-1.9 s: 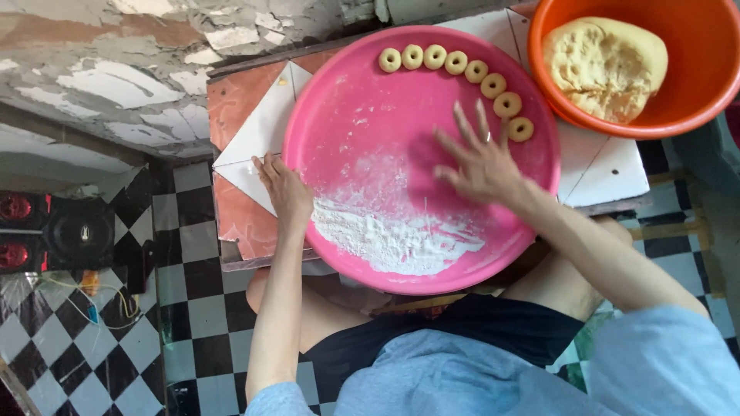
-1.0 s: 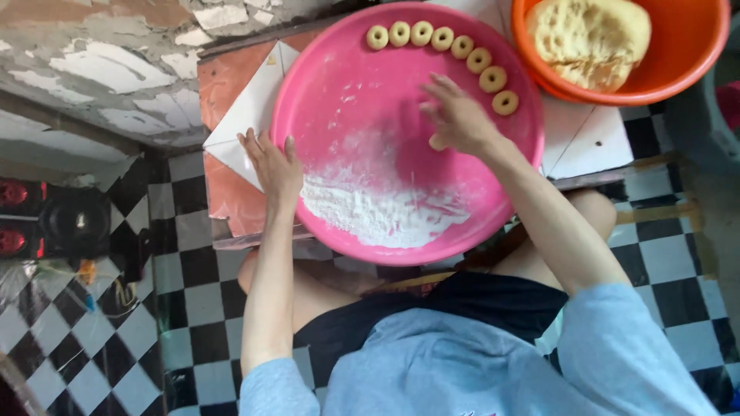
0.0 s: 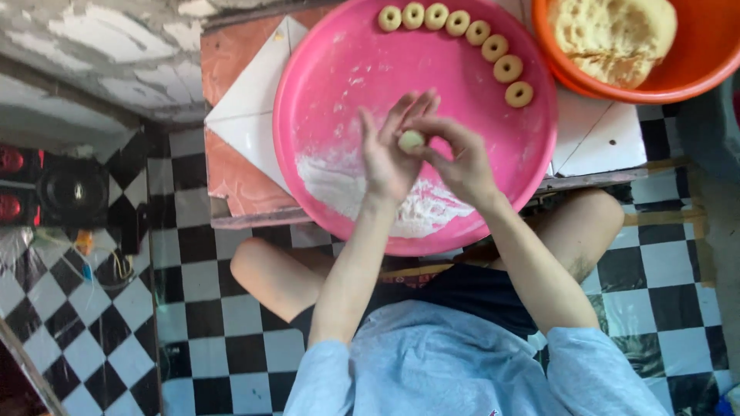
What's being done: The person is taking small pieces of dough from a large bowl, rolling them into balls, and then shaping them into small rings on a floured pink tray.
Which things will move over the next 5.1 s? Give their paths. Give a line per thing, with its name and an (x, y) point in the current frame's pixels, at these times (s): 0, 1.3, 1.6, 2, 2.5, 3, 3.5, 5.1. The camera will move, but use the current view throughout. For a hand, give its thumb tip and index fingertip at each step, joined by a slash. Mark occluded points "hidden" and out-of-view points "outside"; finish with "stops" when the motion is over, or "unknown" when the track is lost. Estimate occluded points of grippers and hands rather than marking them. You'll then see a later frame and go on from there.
left hand: (358, 108)/(412, 90) (337, 136)/(394, 94) (337, 133)/(399, 89) (343, 141)/(398, 96) (352, 144)/(411, 109) (337, 140)/(392, 94) (409, 128)/(425, 102) (351, 190)/(396, 110)
right hand: (405, 152)/(409, 118) (378, 195)/(375, 120) (374, 201)/(365, 130) (375, 209)/(366, 138) (367, 203)/(358, 134) (371, 208)/(359, 137) (361, 223)/(345, 155) (376, 206)/(367, 130)

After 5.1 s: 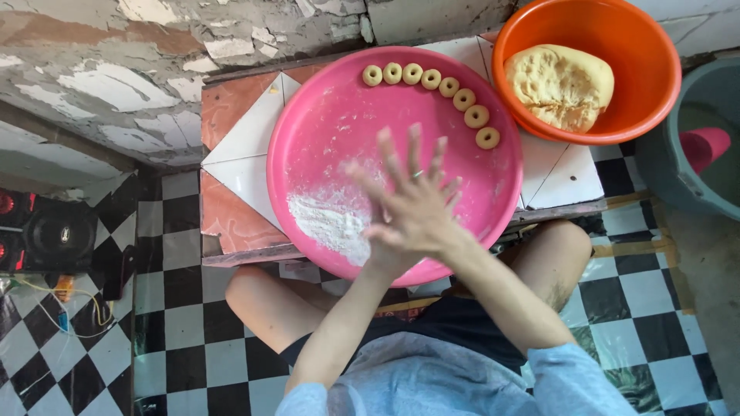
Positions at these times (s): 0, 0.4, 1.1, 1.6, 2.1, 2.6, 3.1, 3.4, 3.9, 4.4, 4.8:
small pale dough ball: hidden hidden hidden (384, 190) (415, 179) (417, 188) (406, 200) (409, 186) hidden hidden hidden
left hand: (346, 218)/(385, 149) (335, 185)/(377, 145) (341, 211)/(349, 176) (334, 174)/(378, 146) (369, 173)/(394, 143) (425, 203)/(416, 176) (427, 199)/(417, 179) (420, 209)/(409, 174) (389, 176)/(394, 144) (336, 185)/(376, 144) (324, 195)/(372, 147)
right hand: (368, 234)/(360, 167) (358, 233)/(347, 168) (369, 193)/(363, 147) (389, 207)/(389, 178) (410, 187)/(418, 161) (417, 185)/(420, 163) (407, 202)/(409, 168) (404, 198)/(409, 164) (383, 200)/(377, 149) (365, 251)/(350, 176) (362, 264)/(347, 197)

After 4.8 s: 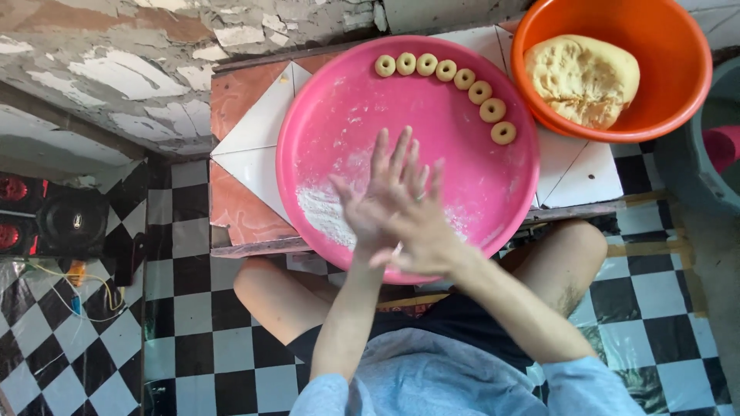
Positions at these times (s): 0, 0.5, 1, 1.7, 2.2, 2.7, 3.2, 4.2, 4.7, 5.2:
left hand: (329, 189)/(379, 141) (400, 184)/(391, 161) (359, 187)/(403, 149) (350, 188)/(391, 149) (343, 264)/(351, 204) (352, 250)/(385, 191) (356, 240)/(395, 185) (366, 211)/(414, 185) (381, 263)/(406, 208) (412, 293)/(401, 245)
right hand: (367, 260)/(352, 192) (369, 261)/(353, 199) (359, 278)/(339, 208) (368, 258)/(353, 191) (362, 272)/(347, 201) (359, 286)/(346, 210) (365, 317)/(344, 236) (378, 290)/(370, 224) (374, 305)/(353, 247) (382, 293)/(360, 251)

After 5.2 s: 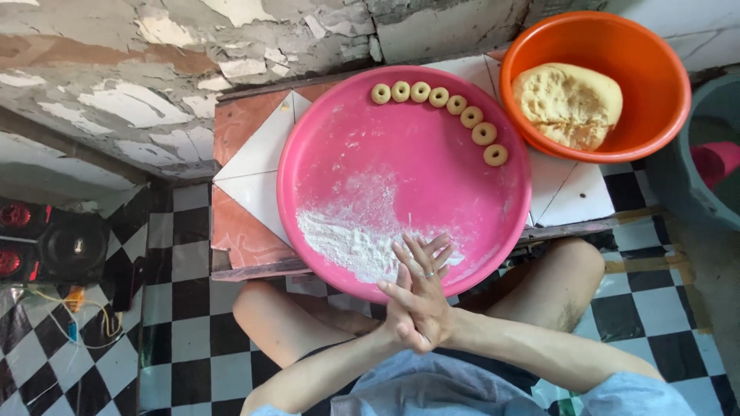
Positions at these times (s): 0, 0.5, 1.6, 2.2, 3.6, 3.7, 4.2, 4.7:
left hand: (413, 307)/(402, 259) (396, 315)/(393, 273) (358, 242)/(367, 232) (332, 192)/(401, 150) (347, 193)/(413, 166) (348, 190)/(414, 165) (369, 215)/(424, 186) (405, 314)/(398, 255)
right hand: (383, 307)/(362, 266) (387, 321)/(364, 284) (383, 300)/(363, 257) (397, 244)/(397, 213) (402, 246)/(404, 208) (406, 237)/(408, 190) (367, 259)/(365, 198) (380, 298)/(370, 236)

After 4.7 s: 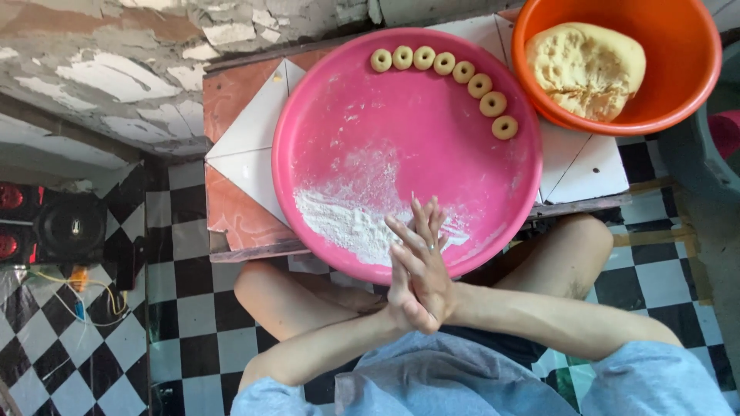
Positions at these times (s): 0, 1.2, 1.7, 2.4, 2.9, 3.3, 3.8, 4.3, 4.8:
small pale dough ball: hidden hidden hidden (400, 221) (399, 220) (397, 218) (396, 217) (418, 201) (410, 206)
left hand: (404, 298)/(396, 237) (394, 313)/(383, 267) (389, 262)/(370, 247) (342, 200)/(391, 140) (469, 304)/(478, 202) (374, 222)/(369, 187) (335, 182)/(395, 133) (385, 210)/(406, 151) (432, 208)/(417, 178)
right hand: (377, 283)/(366, 218) (402, 299)/(367, 238) (399, 289)/(382, 217) (418, 216)/(419, 165) (469, 202)/(426, 161) (473, 227)/(483, 213) (388, 236)/(391, 186) (412, 212)/(421, 178) (411, 211)/(421, 176)

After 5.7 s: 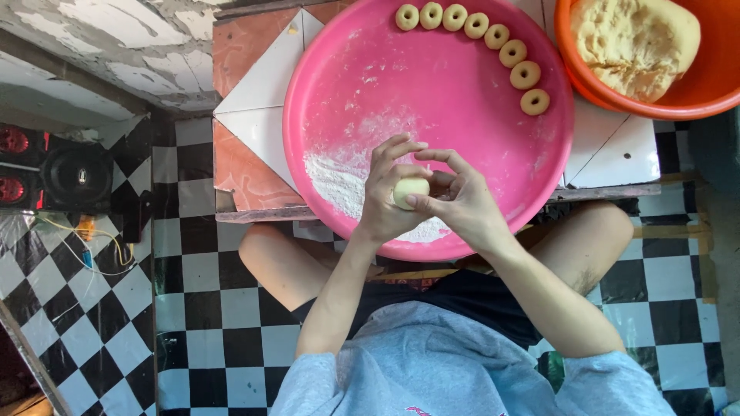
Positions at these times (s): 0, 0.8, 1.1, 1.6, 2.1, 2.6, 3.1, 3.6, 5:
small pale dough ball: (410, 193) (414, 190) (416, 198) (415, 196) (412, 194) (425, 173) (412, 167) (419, 177) (372, 175)
left hand: (440, 192)/(432, 173) (448, 196)/(434, 175) (448, 202)/(437, 176) (448, 197)/(433, 181) (450, 196)/(434, 178) (447, 203)/(423, 146) (405, 172)/(405, 155) (415, 185)/(410, 164) (363, 177)/(363, 164)
right hand: (405, 205)/(416, 152) (410, 206)/(417, 147) (412, 210)/(417, 150) (411, 209)/(408, 146) (416, 203)/(409, 144) (424, 187)/(418, 137) (427, 183)/(425, 129) (420, 195)/(420, 156) (435, 210)/(430, 200)

